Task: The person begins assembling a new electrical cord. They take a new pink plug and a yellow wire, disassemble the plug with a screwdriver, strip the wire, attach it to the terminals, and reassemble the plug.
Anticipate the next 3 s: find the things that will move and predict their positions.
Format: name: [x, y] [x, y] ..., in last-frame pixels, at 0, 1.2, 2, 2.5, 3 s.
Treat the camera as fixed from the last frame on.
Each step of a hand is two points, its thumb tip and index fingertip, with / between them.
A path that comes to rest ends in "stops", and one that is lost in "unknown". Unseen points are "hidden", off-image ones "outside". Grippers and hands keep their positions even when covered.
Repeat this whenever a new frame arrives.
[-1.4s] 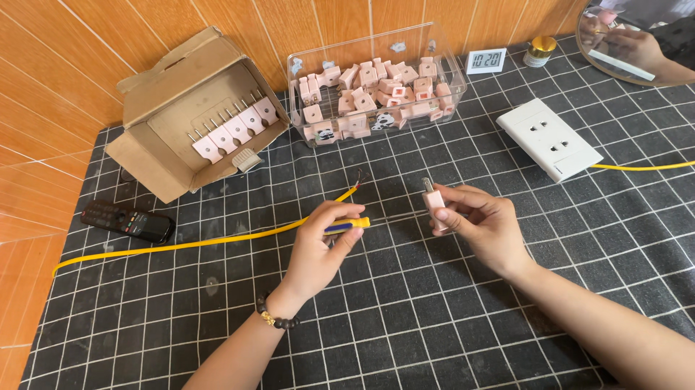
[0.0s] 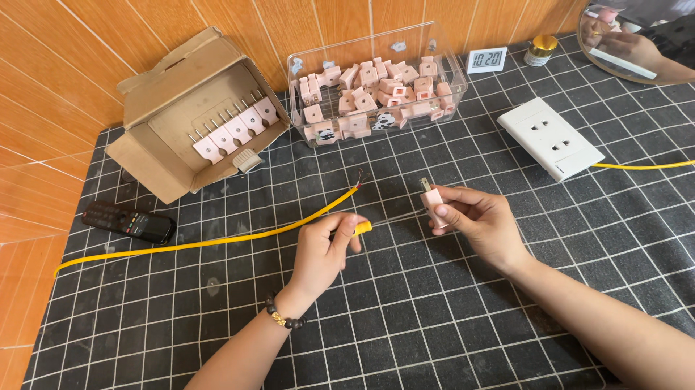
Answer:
pink two-pin plug: [433, 204] [434, 200] [432, 201] [433, 197] [441, 191]
right hand: [434, 208]/[429, 189] [435, 203]/[430, 185] [431, 208]/[429, 188] [431, 201]/[431, 182] [452, 180]/[433, 183]

